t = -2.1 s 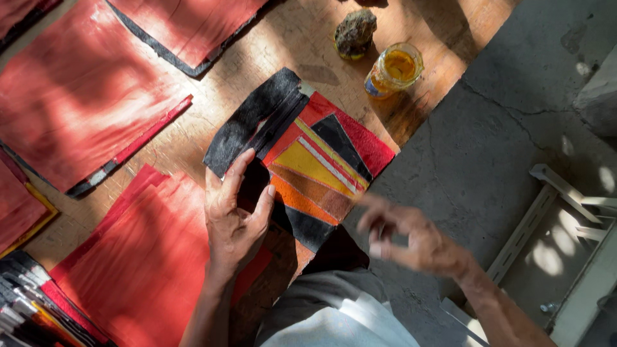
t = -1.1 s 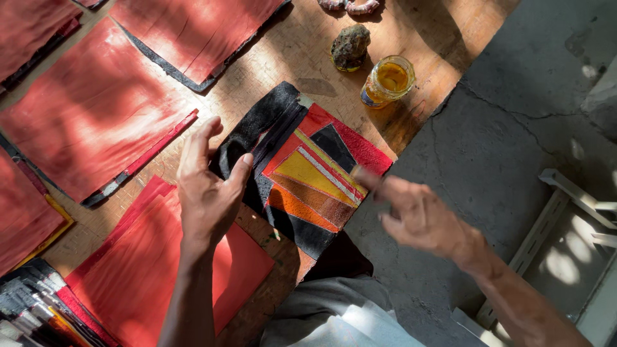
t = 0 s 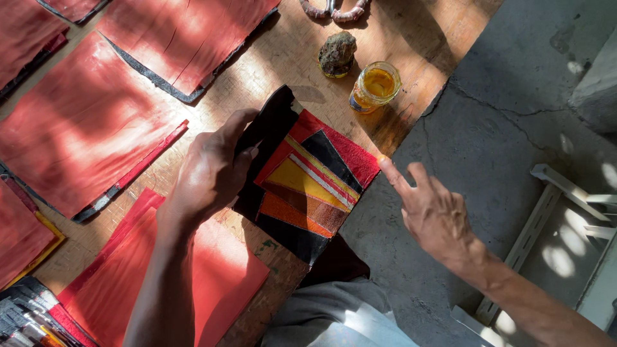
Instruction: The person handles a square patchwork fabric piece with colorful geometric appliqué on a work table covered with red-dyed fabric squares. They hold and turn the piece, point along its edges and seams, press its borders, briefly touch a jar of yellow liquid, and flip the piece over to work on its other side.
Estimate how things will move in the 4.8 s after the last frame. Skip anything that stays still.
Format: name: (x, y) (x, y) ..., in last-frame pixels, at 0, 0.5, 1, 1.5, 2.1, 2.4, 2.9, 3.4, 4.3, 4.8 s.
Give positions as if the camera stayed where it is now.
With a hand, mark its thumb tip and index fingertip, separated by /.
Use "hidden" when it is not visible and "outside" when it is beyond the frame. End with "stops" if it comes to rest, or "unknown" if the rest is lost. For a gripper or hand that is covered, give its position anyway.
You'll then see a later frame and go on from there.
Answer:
patchwork fabric piece with yellow and orange wedges and black band: (297, 177) (275, 179) (296, 175) (300, 176) (300, 172) (300, 173) (301, 173) (305, 169) stops
left hand: (253, 149)/(259, 119) (216, 178)/(218, 155) (281, 219)/(202, 183) (290, 221)/(257, 181) (291, 225)/(271, 180) (289, 227)/(267, 184) (290, 225)/(265, 184) (297, 224)/(269, 183) (268, 171)/(254, 159) (277, 171)/(260, 150)
right hand: (408, 205)/(385, 164) (422, 169)/(420, 132) (382, 125)/(374, 94) (402, 108)/(381, 79) (416, 205)/(420, 145) (385, 226)/(374, 171) (370, 252)/(352, 199) (370, 244)/(334, 235) (407, 183)/(365, 169) (418, 191)/(393, 150)

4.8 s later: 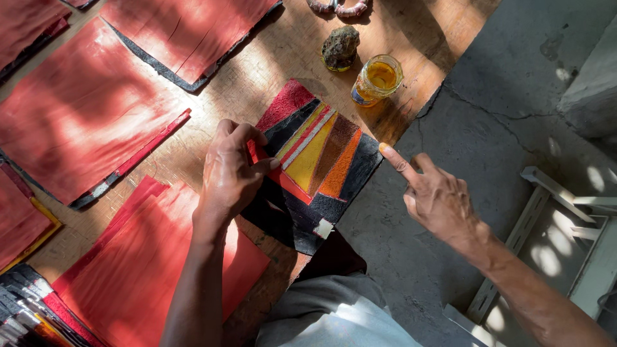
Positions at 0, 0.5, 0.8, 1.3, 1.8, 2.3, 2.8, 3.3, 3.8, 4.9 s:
patchwork fabric piece with yellow and orange wedges and black band: (307, 167) (309, 171) (310, 171) (311, 171) (309, 169) (310, 167) (313, 164) (316, 162) stops
left hand: (276, 164)/(260, 143) (275, 165)/(258, 131) (277, 170)/(253, 114) (279, 165)/(253, 115) (276, 164)/(250, 115) (276, 163)/(251, 115) (278, 162)/(254, 114) stops
right hand: (414, 188)/(391, 147) (403, 168)/(403, 123) (393, 123)/(374, 91) (399, 116)/(383, 80) (460, 163)/(510, 85) (376, 238)/(352, 183) (358, 252)/(324, 217) (357, 239)/(325, 217) (371, 230)/(332, 208) (363, 259)/(332, 226)

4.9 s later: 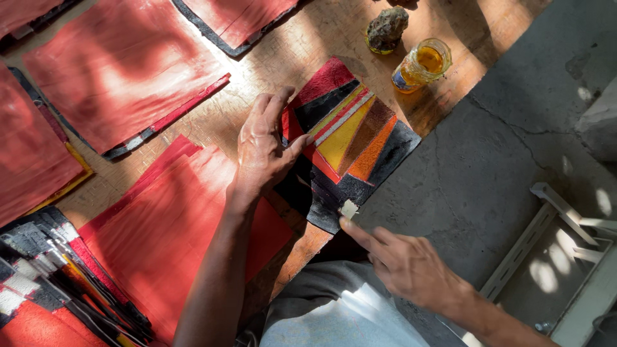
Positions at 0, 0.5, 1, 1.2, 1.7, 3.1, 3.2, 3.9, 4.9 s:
patchwork fabric piece with yellow and orange wedges and black band: (343, 145) (339, 146) (335, 154) (334, 155) (334, 153) (339, 148) (305, 136) outside outside
left hand: (309, 140)/(290, 86) (306, 141)/(287, 90) (304, 144)/(284, 93) (303, 144)/(283, 95) (303, 143)/(283, 93) (278, 186)/(281, 147) (241, 185)/(245, 144) outside unknown
right hand: (373, 249)/(348, 212) (364, 251)/(350, 209) (422, 127)/(430, 80) (415, 107)/(419, 80) (425, 96)/(453, 49) (381, 219)/(395, 182) (379, 208)/(399, 160) (288, 188)/(276, 151) (315, 180)/(305, 145)

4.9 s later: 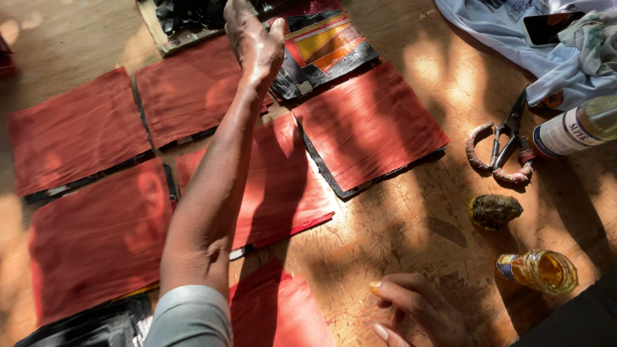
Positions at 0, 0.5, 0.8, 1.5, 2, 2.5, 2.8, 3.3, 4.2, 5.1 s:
right hand: (377, 321)/(378, 286) (388, 342)/(399, 280) outside/(389, 289) (321, 330)/(316, 271) (211, 333)/(202, 276) (164, 346)/(153, 276) outside/(94, 322) (170, 330)/(97, 287) (235, 304)/(216, 250) (338, 282)/(336, 237)

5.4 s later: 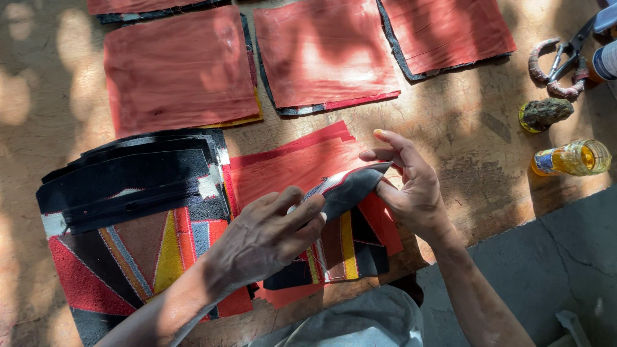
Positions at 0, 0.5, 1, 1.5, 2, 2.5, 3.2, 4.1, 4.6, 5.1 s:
patchwork fabric piece with brown center panel and red band: (330, 227) (326, 234) (343, 192) (364, 171) (416, 167) (416, 167) (416, 167) (414, 178) (446, 182) (438, 185)
left hand: (305, 242)/(319, 217) (304, 223)/(331, 202) (303, 220)/(296, 154) (304, 195)/(315, 153) (367, 145)/(380, 108) (399, 326)/(413, 318) (414, 333)/(428, 286) (348, 166)/(333, 134) (379, 169)/(389, 152) (376, 167)/(384, 155)
right hand: (372, 179)/(379, 135) (356, 183)/(360, 142) (408, 143)/(424, 98) (435, 174)/(473, 135) (472, 219)/(519, 189) (460, 211)/(498, 183) (461, 208)/(499, 184) (462, 220)/(499, 185) (540, 235)/(561, 185) (512, 215)/(518, 181)

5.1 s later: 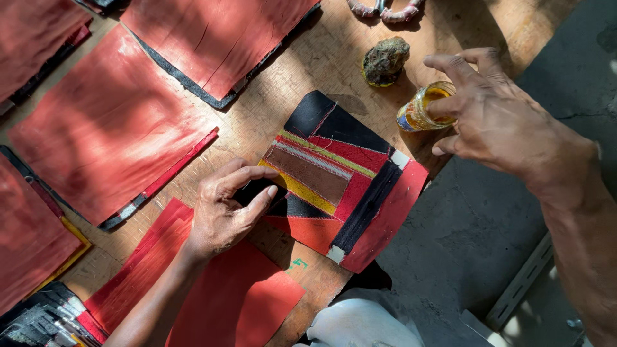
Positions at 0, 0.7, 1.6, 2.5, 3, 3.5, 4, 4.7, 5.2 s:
patchwork fabric piece with brown center panel and red band: (335, 181) (332, 173) (332, 171) (334, 170) (337, 165) (333, 173) stops
left hand: (271, 190)/(273, 173) (276, 189)/(271, 155) (286, 197)/(268, 150) (291, 192)/(273, 146) (291, 193)/(273, 148) (287, 201)/(268, 155) stops
right hand: (436, 157)/(427, 116) (532, 206)/(598, 158) (421, 241)/(403, 195) (380, 282)/(361, 240) (395, 277)/(378, 232) (422, 218)/(409, 175) (410, 255)/(389, 210) (397, 262)/(377, 226) (436, 211)/(413, 171)

